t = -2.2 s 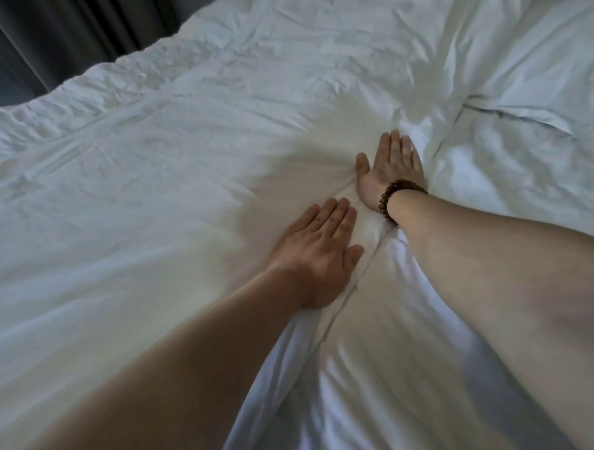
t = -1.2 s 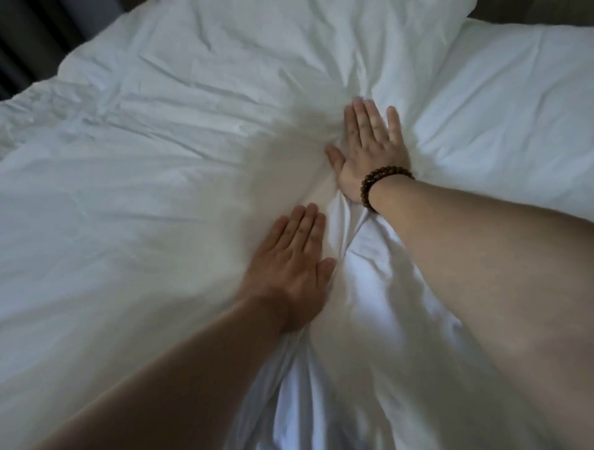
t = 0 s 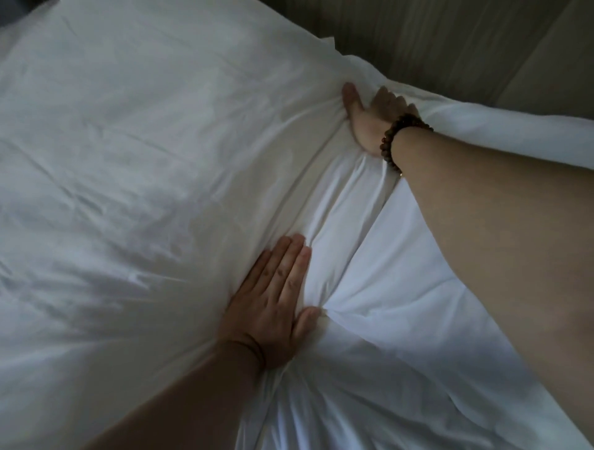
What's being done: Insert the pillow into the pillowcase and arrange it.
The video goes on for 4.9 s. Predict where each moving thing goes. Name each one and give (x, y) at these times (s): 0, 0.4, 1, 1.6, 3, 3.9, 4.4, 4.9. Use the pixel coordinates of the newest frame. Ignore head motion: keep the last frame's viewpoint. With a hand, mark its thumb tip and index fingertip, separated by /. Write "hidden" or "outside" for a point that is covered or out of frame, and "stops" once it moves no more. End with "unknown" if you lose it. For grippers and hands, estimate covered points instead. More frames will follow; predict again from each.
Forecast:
white duvet: (139, 213) (144, 202) (142, 238) (66, 303) outside stops
right hand: (346, 88)/(387, 90) (351, 89)/(392, 78) (333, 389)/(347, 334) (331, 438)/(340, 377) unknown

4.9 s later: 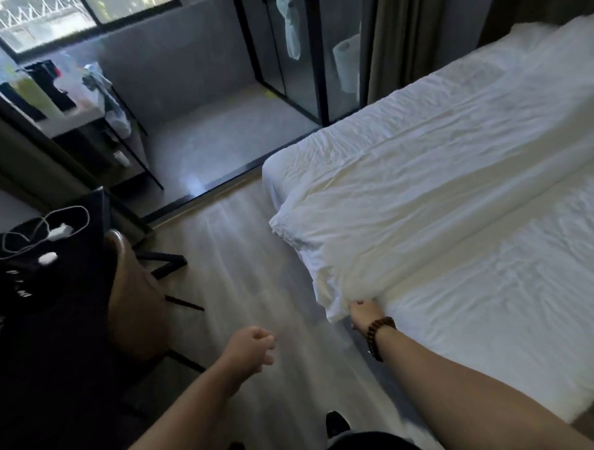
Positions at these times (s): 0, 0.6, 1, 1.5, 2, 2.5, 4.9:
white duvet: (473, 172) (473, 172) (473, 172) (356, 224) (345, 235) (332, 215) hidden
left hand: (268, 341)/(275, 345) (251, 249)/(251, 255) (272, 216)/(273, 235) (289, 238)/(299, 251) (300, 239)/(308, 245) (283, 221)/(285, 230) unknown
right hand: (352, 306)/(348, 315) (328, 271)/(323, 280) (318, 267)/(311, 275) (336, 281)/(324, 276) (337, 283)/(332, 274) (310, 266)/(306, 267) unknown

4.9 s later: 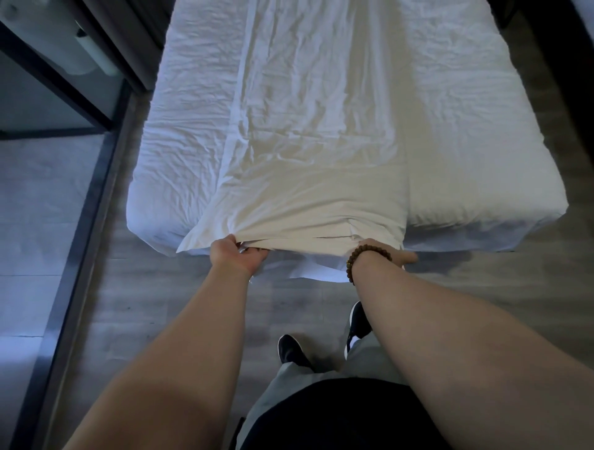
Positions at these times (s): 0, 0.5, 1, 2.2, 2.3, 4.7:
white duvet: hidden hidden (314, 100) (310, 158) (309, 161) outside

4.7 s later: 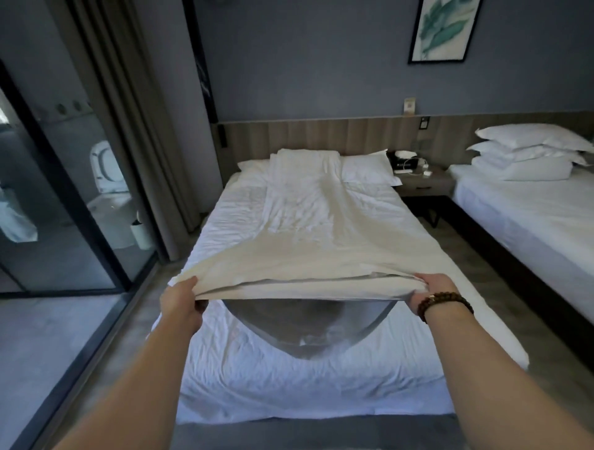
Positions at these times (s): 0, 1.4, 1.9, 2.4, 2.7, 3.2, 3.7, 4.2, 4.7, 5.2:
white duvet: (311, 218) (312, 215) (310, 198) (308, 233) (308, 233) (311, 242) (312, 238) (311, 265) stops
left hand: (198, 278)/(192, 275) (228, 227)/(224, 223) (249, 187)/(249, 183) (264, 241)/(259, 248) (258, 279)/(245, 289) (257, 288)/(247, 306) (254, 284)/(245, 296) (277, 286)/(267, 276) (306, 301)/(300, 289) (271, 299)/(256, 293)
right hand: (410, 279)/(409, 268) (394, 236)/(403, 234) (366, 191)/(370, 198) (356, 245)/(363, 249) (367, 278)/(381, 290) (381, 296)/(382, 309) (391, 286)/(390, 300) (363, 286)/(376, 285) (315, 300)/(321, 290) (361, 299)/(375, 297)

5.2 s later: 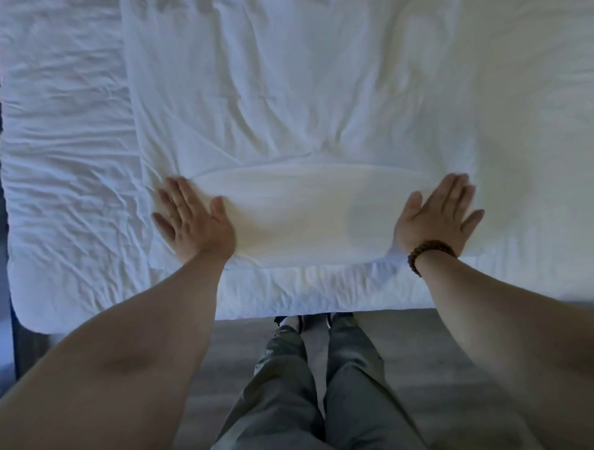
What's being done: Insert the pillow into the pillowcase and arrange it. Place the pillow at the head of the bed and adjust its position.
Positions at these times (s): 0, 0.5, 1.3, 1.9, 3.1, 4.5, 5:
left hand: (214, 199)/(176, 183) (196, 202)/(162, 209) (556, 157)/(479, 99) outside unknown
right hand: (423, 196)/(457, 181) (418, 199)/(446, 185) outside unknown

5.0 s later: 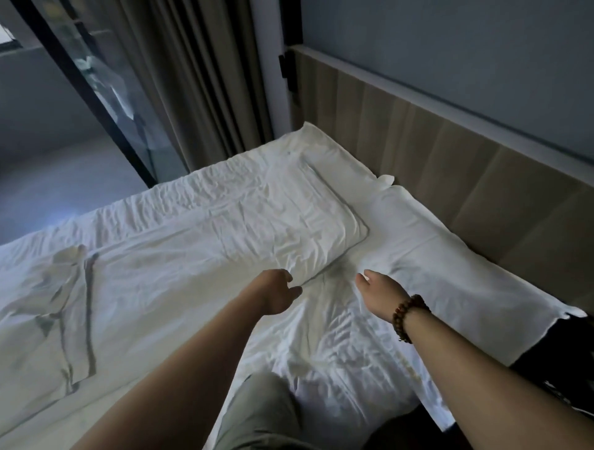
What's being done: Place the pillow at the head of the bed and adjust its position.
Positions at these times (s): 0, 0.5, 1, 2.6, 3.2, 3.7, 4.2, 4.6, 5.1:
white duvet: (167, 283) (167, 283) (222, 226) (224, 218) (111, 276) (91, 301) (91, 310) (79, 314) (76, 318)
left hand: (299, 287)/(287, 276) (279, 225)/(274, 223) (285, 221)/(282, 216) (265, 183)/(265, 163) (134, 223)/(135, 222) (65, 302)/(50, 296) (74, 339)/(76, 366) (46, 346)/(43, 361) (39, 384)/(41, 383)
right hand: (359, 274)/(364, 275) (333, 223)/(336, 233) (333, 205)/(343, 207) (271, 197)/(272, 185) (110, 268)/(118, 250) (82, 302)/(83, 301) (127, 291)/(126, 283) (121, 299)/(119, 287) (110, 310)/(120, 290)

